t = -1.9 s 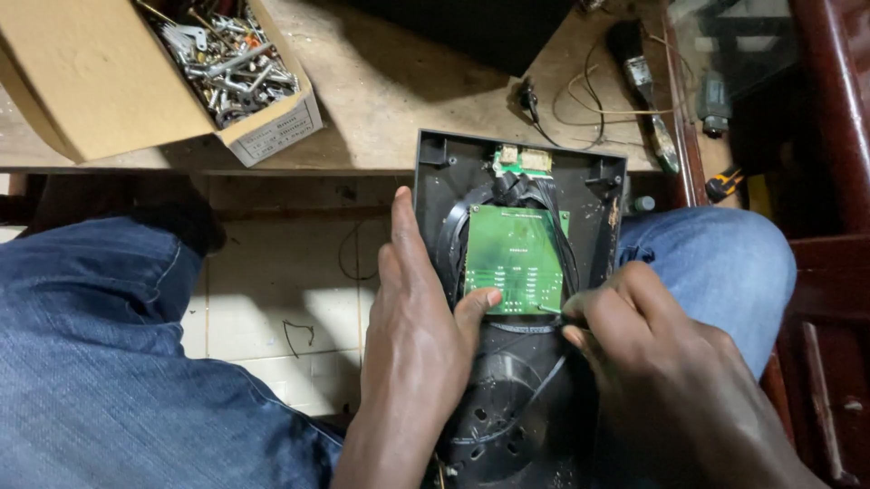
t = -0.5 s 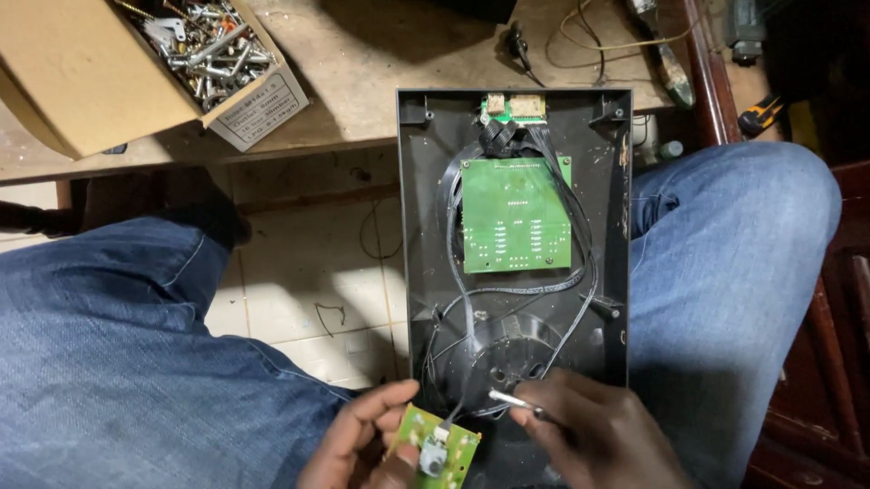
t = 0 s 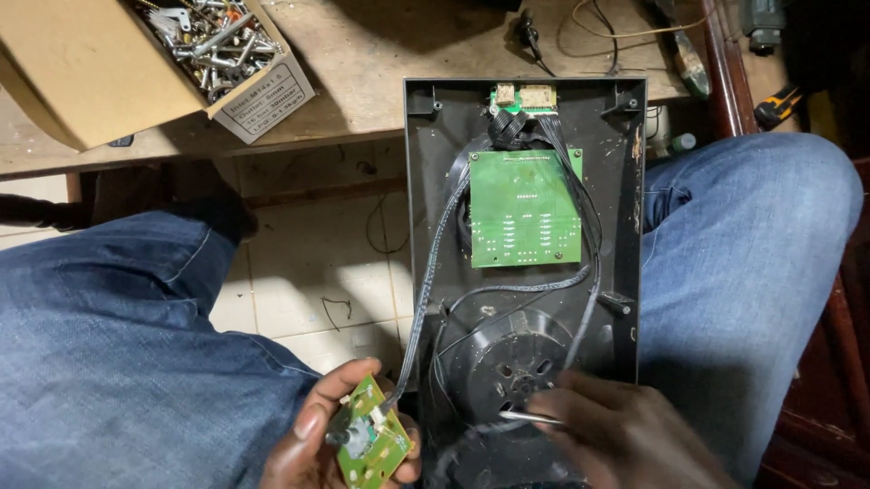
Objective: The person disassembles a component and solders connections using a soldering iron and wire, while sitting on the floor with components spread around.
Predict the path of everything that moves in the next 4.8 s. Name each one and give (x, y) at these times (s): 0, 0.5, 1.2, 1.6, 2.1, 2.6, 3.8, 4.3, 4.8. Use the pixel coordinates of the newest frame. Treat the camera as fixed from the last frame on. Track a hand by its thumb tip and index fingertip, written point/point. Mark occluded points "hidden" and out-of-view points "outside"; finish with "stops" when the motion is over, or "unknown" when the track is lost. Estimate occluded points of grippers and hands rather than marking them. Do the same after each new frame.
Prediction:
small green circuit board with knob: (367, 435) (427, 439) (483, 439) (481, 445) (487, 447) (496, 445) (493, 451) (494, 450) (436, 448)
small black-handled screwdriver: (560, 422) (686, 419) (581, 416) (574, 416) (600, 448) (599, 417) (541, 403) (773, 421) (803, 387)
left hand: (317, 409)/(373, 365) (472, 451)/(415, 391) (519, 441)/(473, 407) (520, 449)/(463, 406) (517, 455)/(478, 409) (534, 450)/(487, 407) (520, 462)/(483, 407) (526, 456)/(475, 406) (452, 459)/(403, 392)
right hand: (539, 432)/(528, 419) (643, 454)/(625, 431) (536, 415)/(545, 408) (513, 424)/(524, 407) (529, 436)/(542, 441) (583, 421)/(590, 366) (505, 404)/(504, 407) (771, 448)/(755, 424) (731, 423)/(742, 399)

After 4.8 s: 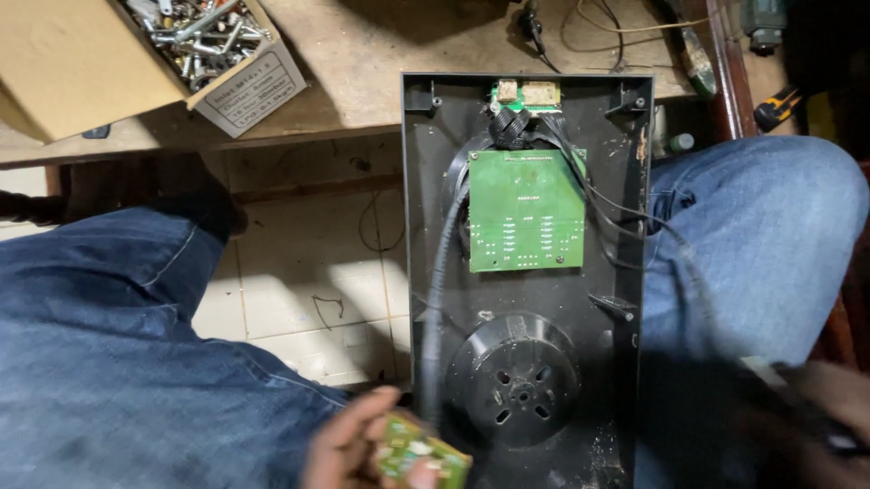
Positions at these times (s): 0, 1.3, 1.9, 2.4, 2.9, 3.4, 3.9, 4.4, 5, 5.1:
black plastic speaker panel: (525, 281) (525, 281) (525, 281) (525, 281) (517, 280) (525, 278) (525, 281) (524, 279) (499, 279) (497, 278)
small green circuit board with knob: (423, 455) (551, 455) (553, 443) (525, 421) (529, 418) (522, 421) (506, 423) (504, 419) (511, 406) (509, 406)
small black-handled screwdriver: (788, 394) (619, 445) (597, 432) (557, 423) (564, 418) (555, 420) (548, 424) (548, 421) (583, 400) (576, 403)
left hand: (439, 466)/(390, 397) (539, 467)/(530, 403) (538, 471)/(520, 408) (483, 431)/(494, 410) (438, 419)/(389, 366) (434, 389)/(412, 359) (449, 388)/(443, 380) (471, 423)/(423, 339) (474, 403)/(401, 324) (474, 399)/(405, 321)
right hand: (718, 429)/(728, 405) (640, 485)/(566, 416) (564, 470)/(551, 403) (521, 451)/(523, 391) (523, 454)/(536, 388) (518, 456)/(523, 387) (518, 456)/(516, 391) (518, 455)/(516, 390) (556, 409)/(551, 377) (549, 412)/(544, 376)

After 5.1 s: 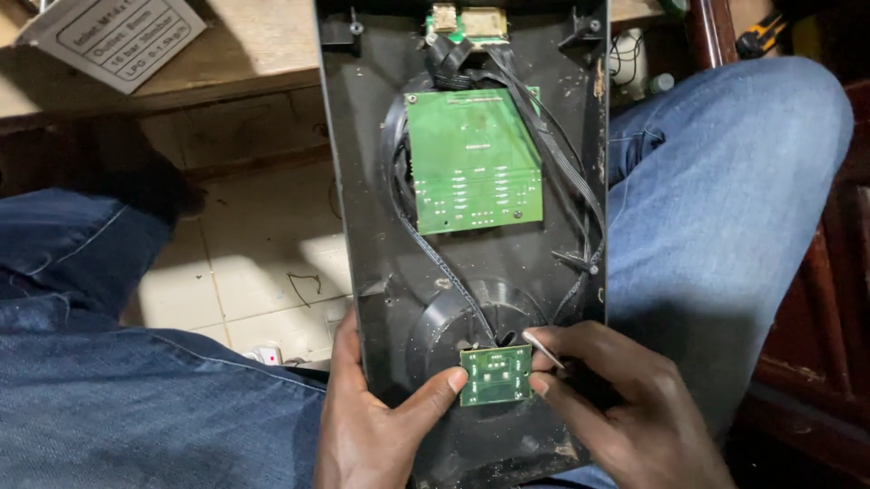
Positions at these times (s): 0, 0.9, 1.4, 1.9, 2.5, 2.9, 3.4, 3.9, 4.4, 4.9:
black plastic speaker panel: (478, 242) (478, 240) (491, 229) (493, 226) (493, 235) (488, 241) (491, 232) (458, 224) (442, 231) (418, 239)
small green circuit board with knob: (495, 375) (497, 368) (507, 357) (510, 355) (500, 367) (501, 384) (494, 371) (535, 365) (545, 364) (527, 358)
small black-handled screwdriver: (564, 368) (566, 359) (571, 341) (564, 343) (556, 350) (557, 356) (553, 344) (604, 341) (572, 364) (547, 360)
left hand: (458, 371)/(382, 294) (461, 363)/(400, 299) (488, 374)/(383, 305) (482, 387)/(482, 329) (478, 397)/(462, 332) (441, 382)/(348, 304) (448, 389)/(360, 285) (374, 367)/(410, 331) (335, 368)/(404, 325) (335, 388)/(328, 312)
right hand: (536, 379)/(529, 342) (536, 372)/(531, 334) (542, 349)/(532, 320) (544, 356)/(532, 320) (520, 358)/(518, 335) (526, 372)/(526, 341) (530, 358)/(537, 340) (551, 353)/(564, 310) (535, 410)/(563, 308) (514, 400)/(536, 316)

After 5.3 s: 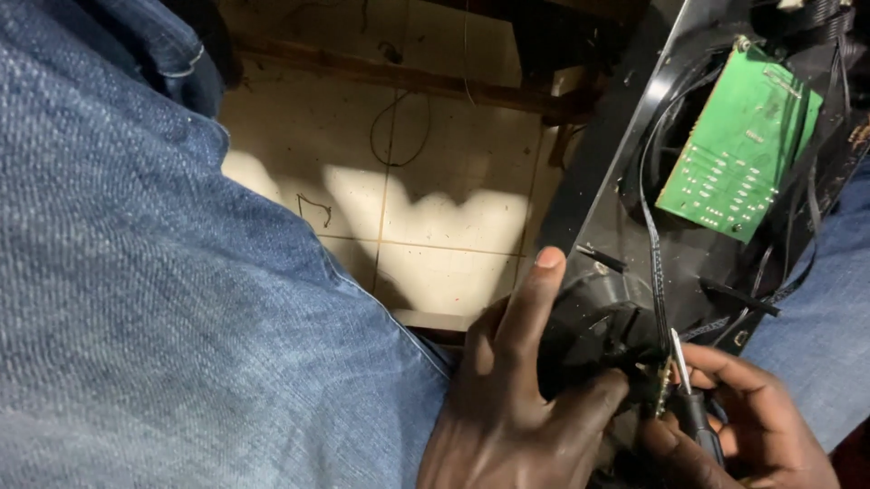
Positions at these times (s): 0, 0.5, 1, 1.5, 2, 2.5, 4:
black plastic speaker panel: (696, 247) (701, 249) (708, 246) (712, 242) (717, 248) (715, 249) (728, 241)
small green circuit board with knob: (662, 387) (662, 400) (659, 398) (681, 401) (682, 429) (661, 425) (655, 382)
small black-handled screwdriver: (689, 395) (689, 402) (688, 401) (717, 411) (700, 390) (678, 391) (696, 397)
left hand: (608, 411)/(624, 387) (650, 421)/(650, 411) (629, 433)/(637, 436) (577, 404)/(608, 344) (625, 387)/(626, 373) (596, 386)/(613, 370) (551, 386)/(620, 364)
right hand: (654, 438)/(679, 350) (671, 448)/(672, 364) (675, 443)/(670, 360) (703, 455)/(701, 366) (717, 455)/(691, 387) (688, 453)/(661, 385) (640, 416)/(686, 361)

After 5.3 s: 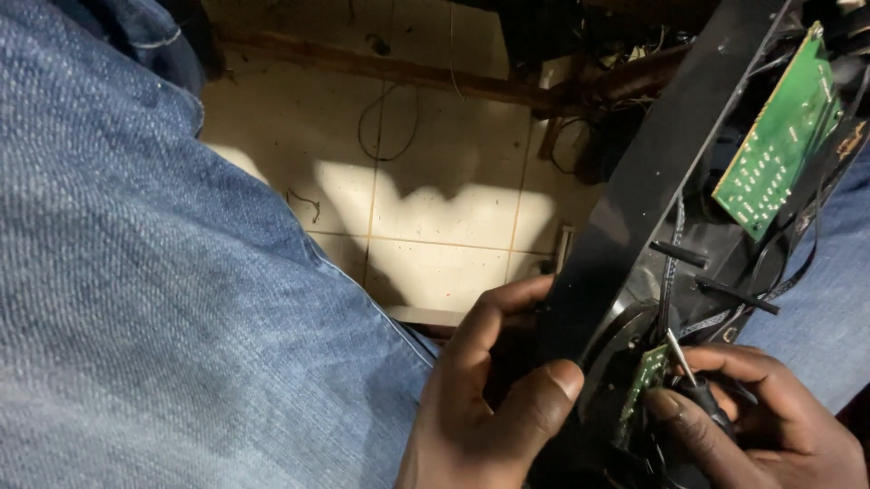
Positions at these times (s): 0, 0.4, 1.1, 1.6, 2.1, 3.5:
black plastic speaker panel: (707, 238) (706, 241) (708, 234) (689, 235) (677, 232) (680, 234)
small green circuit board with knob: (643, 391) (625, 373) (619, 368) (627, 365) (628, 360) (632, 356)
small black-handled screwdriver: (695, 384) (677, 377) (665, 372) (668, 368) (731, 387) (688, 379)
left hand: (570, 375)/(567, 290) (584, 385)/(548, 270) (604, 358)/(522, 267) (609, 352)/(516, 262) (615, 344)/(516, 266) (611, 347)/(528, 260)
right hand: (650, 395)/(667, 359) (624, 382)/(666, 387) (620, 381)/(654, 373) (625, 375)/(658, 362) (667, 409)/(697, 337) (639, 397)/(664, 341)

